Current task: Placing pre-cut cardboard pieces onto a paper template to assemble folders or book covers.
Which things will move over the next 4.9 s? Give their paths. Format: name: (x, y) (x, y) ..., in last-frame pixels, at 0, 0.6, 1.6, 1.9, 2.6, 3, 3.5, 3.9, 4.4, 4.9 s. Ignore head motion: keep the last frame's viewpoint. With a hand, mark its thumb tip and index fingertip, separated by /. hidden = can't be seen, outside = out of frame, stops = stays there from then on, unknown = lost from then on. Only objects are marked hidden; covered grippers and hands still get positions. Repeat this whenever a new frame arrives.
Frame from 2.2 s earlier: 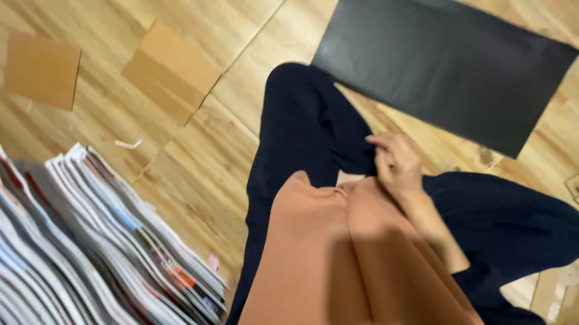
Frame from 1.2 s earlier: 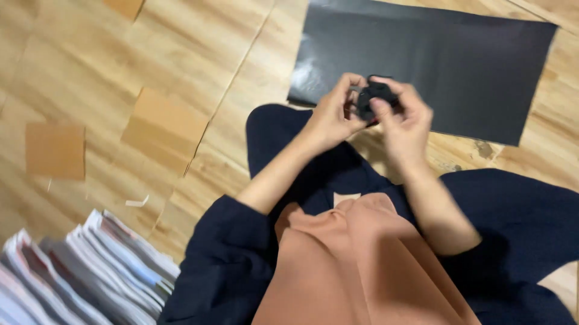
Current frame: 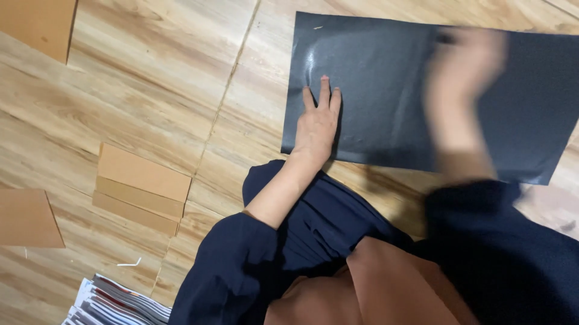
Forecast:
small black cloth: (445, 38) (578, 69) (405, 139) (405, 157) (349, 143) (314, 34) (417, 146) (411, 129) (464, 134) (487, 45)
left hand: (314, 117)/(337, 88) (332, 146)/(336, 95) (312, 149)/(326, 101) (304, 153)/(311, 100) (295, 148)/(293, 85) (294, 148)/(290, 83) (295, 126)/(299, 84) (318, 144)/(332, 95) (362, 140)/(373, 97) (359, 119)/(380, 87)
right hand: (459, 47)/(451, 35) (571, 71)/(575, 57) (412, 140)/(412, 141) (416, 158)/(411, 156) (358, 146)/(354, 141) (323, 34)/(314, 34) (425, 150)/(418, 143) (415, 130)/(418, 127) (463, 136)/(466, 130) (490, 62)/(480, 54)

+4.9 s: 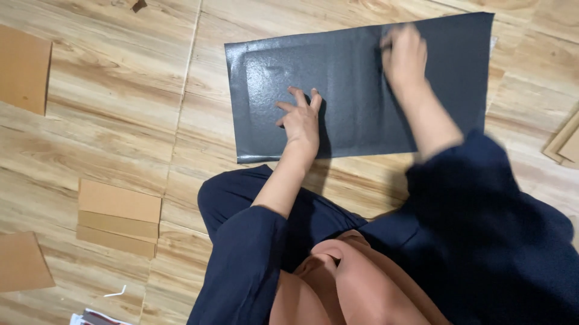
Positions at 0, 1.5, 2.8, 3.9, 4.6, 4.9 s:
small black cloth: (386, 38) (369, 189) hidden (346, 95) (335, 101) (332, 39)
left hand: (300, 119)/(311, 88) (295, 183)/(284, 173) (310, 198)/(285, 182) (311, 133)/(322, 101) (312, 136)/(312, 92) (316, 152)/(313, 94)
right hand: (393, 51)/(384, 46) (374, 206)/(372, 191) (370, 207)/(371, 191) (346, 94)/(343, 95) (335, 99)/(335, 102) (331, 41)/(330, 38)

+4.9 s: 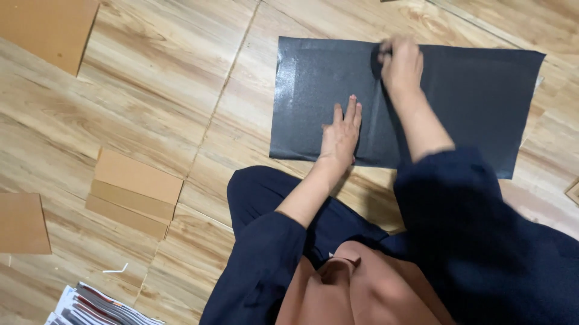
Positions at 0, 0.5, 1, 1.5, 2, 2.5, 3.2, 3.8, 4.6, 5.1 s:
black cover sheet with cardboard panels: (403, 105) (403, 105) (400, 107) (412, 119) (414, 120) (391, 113) (389, 107) (463, 91) (403, 108) (408, 105)
small black cloth: (382, 56) (372, 215) (392, 219) stops
left hand: (348, 164)/(358, 107) (353, 166)/(348, 129) (343, 180)/(337, 156) (415, 210)/(419, 179) (406, 205)/(410, 175) (420, 195)/(439, 163) (430, 184)/(449, 156) (531, 121)/outside (333, 152)/(324, 145) (333, 147)/(321, 145)
right hand: (383, 59)/(383, 56) (374, 223)/(373, 207) (491, 153)/(506, 159) (490, 170)/(520, 173) (484, 170)/(535, 172) (487, 163)/(524, 166) (486, 155)/(502, 150) (514, 162)/(510, 155) (450, 153)/(443, 155) (458, 150)/(450, 158)

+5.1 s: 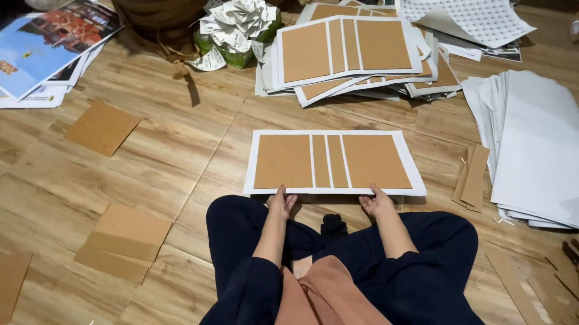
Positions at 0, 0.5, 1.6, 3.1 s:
black cover sheet with cardboard panels: (333, 162) (333, 165) (347, 57) (347, 57)
bunch of cardboard strips: (471, 177) (471, 177) (471, 177) (477, 159)
left hand: (284, 186)/(279, 193) (285, 184)/(282, 190) (299, 60)/(290, 62) (298, 200)/(296, 182)
right hand: (371, 183)/(376, 198) (376, 188)/(381, 194) (418, 68)/(423, 70) (440, 162)/(458, 167)

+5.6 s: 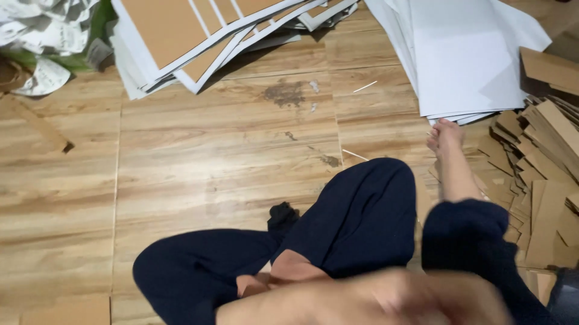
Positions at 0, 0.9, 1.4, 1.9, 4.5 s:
white paper sheet with black back: (466, 54) (470, 50) (417, 1) (236, 136) hidden
right hand: (435, 129)/(439, 121) (449, 87)/(442, 94) outside/(312, 11) (371, 101)/(374, 83) (312, 103)/(305, 100)

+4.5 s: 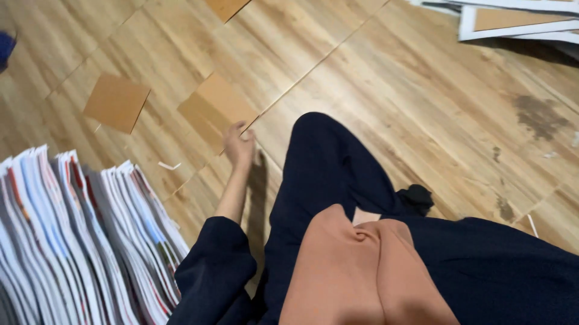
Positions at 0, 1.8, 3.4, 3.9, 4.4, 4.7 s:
white paper sheet with black back: hidden outside (452, 89) (539, 78) (411, 132) (432, 127)
left hand: (252, 132)/(244, 123) (322, 109)/(324, 99) (417, 59)/(389, 46) outside/(578, 163) (399, 162)/(399, 131) (376, 146)/(382, 112)
right hand: (555, 155)/(551, 145) outside outside outside (430, 177)/(453, 158) (443, 175)/(472, 151)

